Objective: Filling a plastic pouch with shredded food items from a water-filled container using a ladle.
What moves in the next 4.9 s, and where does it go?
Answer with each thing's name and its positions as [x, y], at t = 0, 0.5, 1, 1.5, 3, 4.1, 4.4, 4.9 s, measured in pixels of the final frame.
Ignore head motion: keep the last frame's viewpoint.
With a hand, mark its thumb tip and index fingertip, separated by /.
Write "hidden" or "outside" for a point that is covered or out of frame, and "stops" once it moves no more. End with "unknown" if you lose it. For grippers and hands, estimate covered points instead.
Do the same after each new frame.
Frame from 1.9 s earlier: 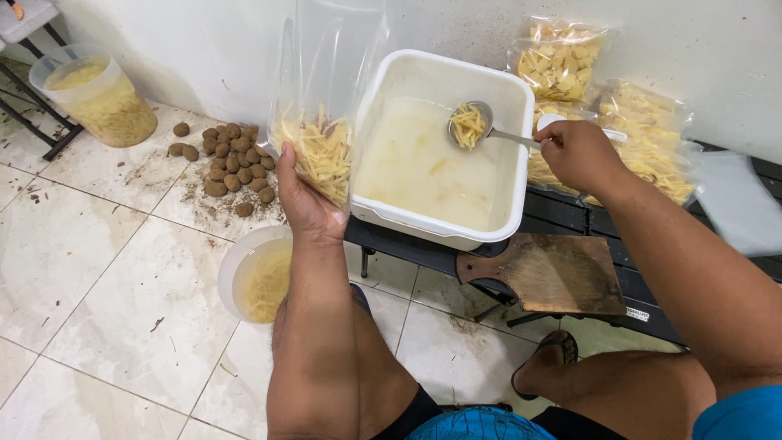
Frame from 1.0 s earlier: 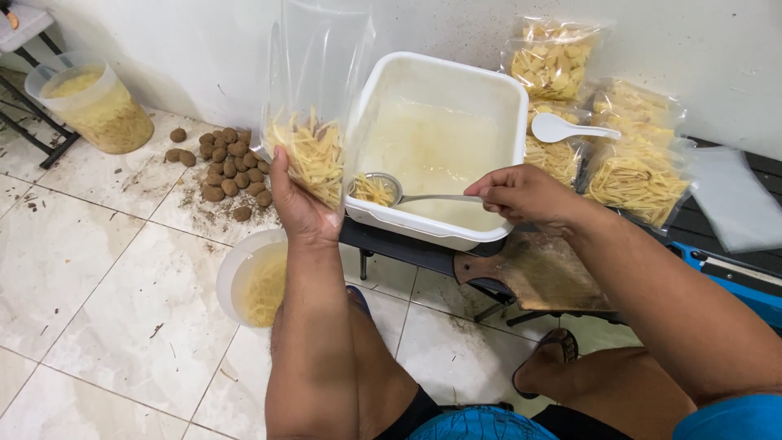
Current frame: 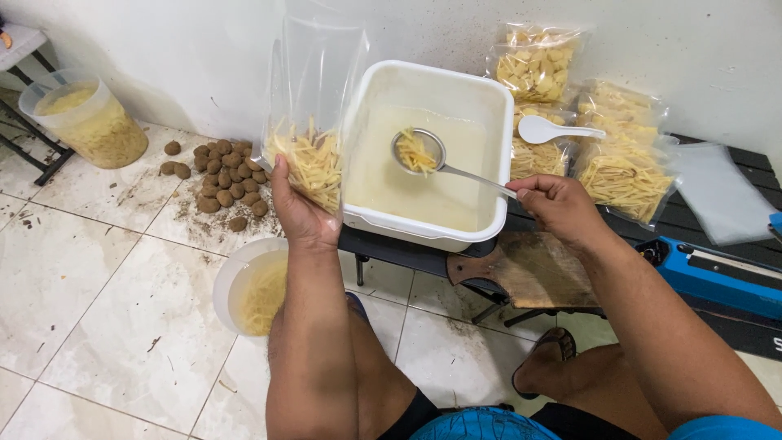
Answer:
clear plastic pouch with potato strips: [310, 120] [316, 121] [319, 120] [322, 120] [326, 118] [399, 162] [432, 171] [453, 172]
metal strainer ladle: [448, 169] [455, 174] [461, 187] [455, 192] [461, 194] [465, 121] [564, 105] [520, 116]
left hand: [279, 160]/[290, 141] [283, 159]/[295, 141] [284, 160]/[299, 142] [286, 158]/[302, 141] [291, 160]/[307, 142] [353, 164]/[380, 148] [381, 171]/[417, 154] [391, 180]/[424, 164]
right hand: [522, 193]/[512, 187] [530, 205]/[519, 196] [533, 217]/[520, 209] [531, 218]/[518, 211] [537, 219]/[525, 216] [683, 134]/[631, 115] [774, 65]/outside [761, 96]/[706, 107]

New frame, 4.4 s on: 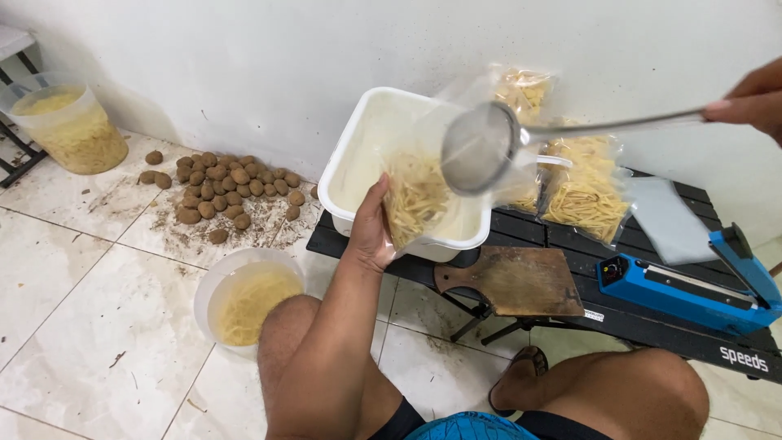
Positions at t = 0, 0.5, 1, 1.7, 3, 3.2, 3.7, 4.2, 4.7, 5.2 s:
clear plastic pouch with potato strips: [430, 181] [448, 182] [454, 185] [377, 161] [335, 138] [334, 139] [337, 139] [338, 138] [333, 136] [330, 135]
metal strainer ladle: [538, 133] [505, 136] [514, 159] [515, 63] [402, 165] [399, 182] [463, 163] [394, 206] [400, 198] [449, 180]
left hand: [386, 178]/[416, 166] [393, 186]/[422, 175] [399, 187]/[424, 175] [344, 166]/[358, 146] [299, 167]/[312, 149] [299, 167]/[311, 149] [299, 167]/[310, 149] [300, 167]/[314, 151] [297, 169]/[310, 152] [294, 169]/[307, 152]
right hand: [697, 108]/[717, 120] [689, 127]/[650, 133] [702, 137]/[671, 148] [665, 103]/[650, 100] [446, 177]/[437, 174] [453, 184]/[441, 186] [504, 178]/[496, 170] [449, 216]/[435, 215] [477, 204]/[462, 203] [494, 197]/[484, 192]

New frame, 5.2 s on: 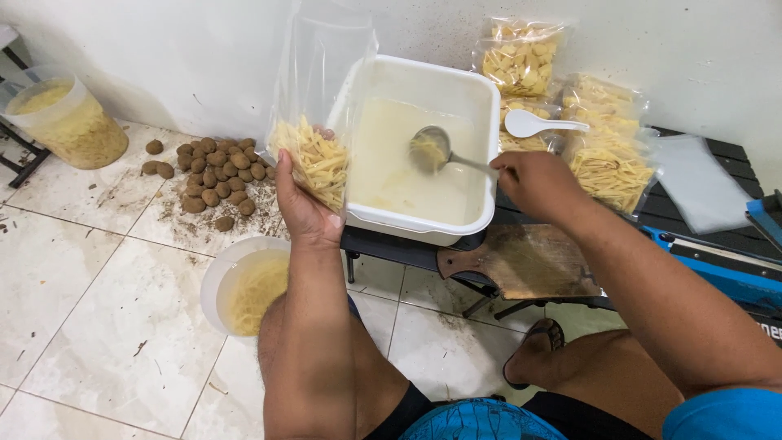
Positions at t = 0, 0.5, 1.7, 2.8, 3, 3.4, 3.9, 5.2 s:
clear plastic pouch with potato strips: [319, 116] [320, 120] [256, 119] [256, 119] [259, 117] [261, 118] stops
metal strainer ladle: [455, 158] [393, 205] [397, 181] [395, 196] [399, 198] [405, 205] [444, 153] [387, 203]
left hand: [282, 158]/[297, 136] [284, 154]/[296, 133] [230, 162]/[242, 140] [234, 163]/[245, 141] stops
right hand: [505, 175]/[495, 169] [454, 203]/[441, 211] [488, 182]/[471, 181] [482, 199]/[464, 200] [486, 201]/[469, 203] [481, 203]/[465, 206] [510, 165]/[495, 162] [459, 197]/[444, 203]

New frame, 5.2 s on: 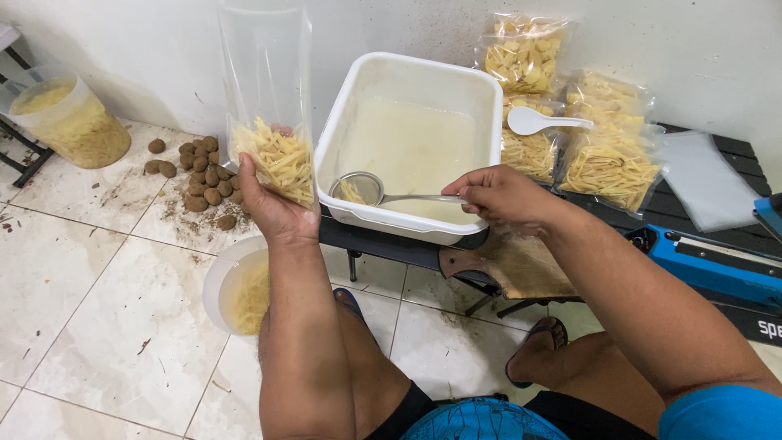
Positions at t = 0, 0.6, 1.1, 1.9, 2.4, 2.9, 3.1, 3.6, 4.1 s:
metal strainer ladle: [392, 198] [420, 149] [400, 176] [477, 138] [413, 202] [392, 191] [417, 157] [469, 170] [397, 198]
right hand: [465, 192]/[450, 198] [498, 160]/[483, 156] [487, 179]/[470, 177] [530, 154]/[520, 147] [482, 207]/[465, 206] [480, 191]/[460, 190] [502, 171]/[486, 164] [533, 175]/[523, 171] [465, 191]/[452, 196]

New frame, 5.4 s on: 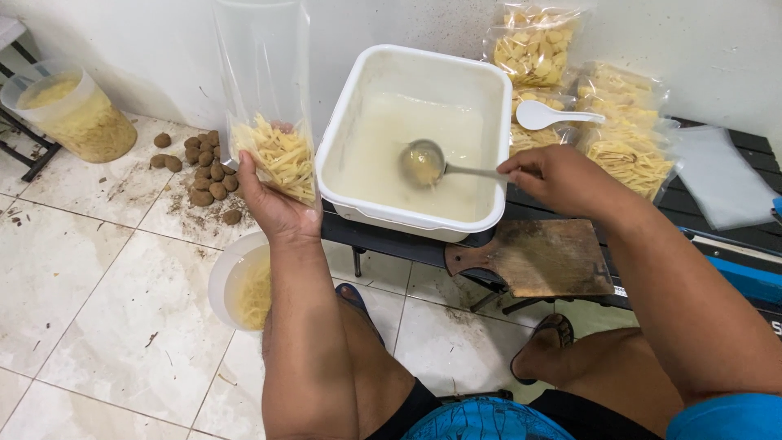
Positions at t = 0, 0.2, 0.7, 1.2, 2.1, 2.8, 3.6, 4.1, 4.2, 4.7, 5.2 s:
clear plastic pouch with potato strips: [268, 106] [272, 104] [263, 109] [269, 110] [273, 105] [270, 106] [285, 106] [292, 107] [296, 107] [304, 109] [306, 109]
metal strainer ladle: [451, 169] [428, 201] [395, 179] [479, 133] [394, 195] [398, 169] [441, 172] [444, 175] [439, 181] stops
left hand: [242, 154]/[256, 134] [244, 152]/[259, 133] [238, 157]/[252, 135] [240, 159]/[256, 139] [243, 152]/[259, 133] [241, 151]/[257, 132] [254, 150]/[269, 132] [262, 150]/[277, 131] [262, 148]/[280, 129] [274, 147]/[286, 130] [274, 148]/[284, 131]
right hand: [518, 177]/[506, 174] [504, 200]/[487, 199] [488, 178]/[469, 177] [526, 148]/[517, 142] [465, 191]/[450, 198] [485, 186]/[466, 181] [512, 211]/[496, 197] [514, 213]/[498, 200] [513, 215]/[497, 203] [519, 220]/[501, 207] [519, 220]/[501, 210]

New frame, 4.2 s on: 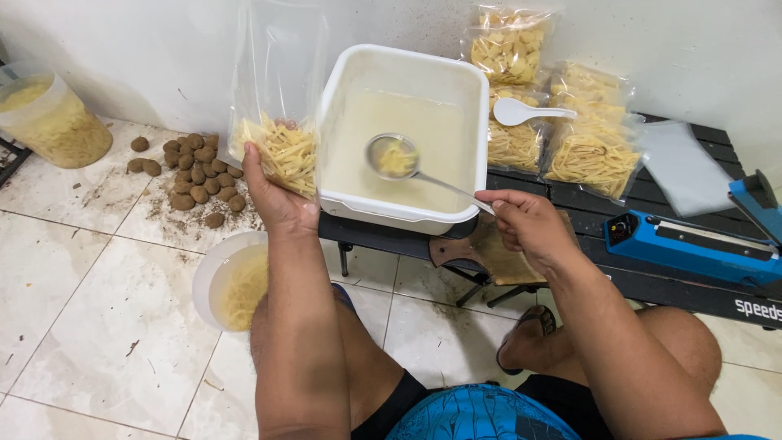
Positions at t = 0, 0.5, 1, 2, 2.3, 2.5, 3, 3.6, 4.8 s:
clear plastic pouch with potato strips: [279, 105] [287, 108] [290, 108] [292, 107] [291, 107] [291, 105] [289, 106] [327, 115] [430, 155]
metal strainer ladle: [423, 176] [429, 178] [425, 181] [431, 179] [424, 183] [428, 182] [420, 189] [494, 17] [504, 143]
left hand: [246, 146]/[263, 128] [257, 145]/[269, 129] [258, 145]/[267, 130] [259, 145]/[273, 129] [259, 143]/[273, 128] [258, 144]/[270, 128] [258, 145]/[269, 130] [291, 143]/[283, 121] [372, 160]/[404, 141]
right hand: [495, 207]/[479, 195] [501, 211]/[483, 200] [500, 211]/[483, 202] [505, 210]/[487, 202] [505, 211]/[488, 203] [506, 210]/[487, 204] [501, 213]/[483, 210] [610, 76]/[592, 63] [738, 113]/[687, 131]

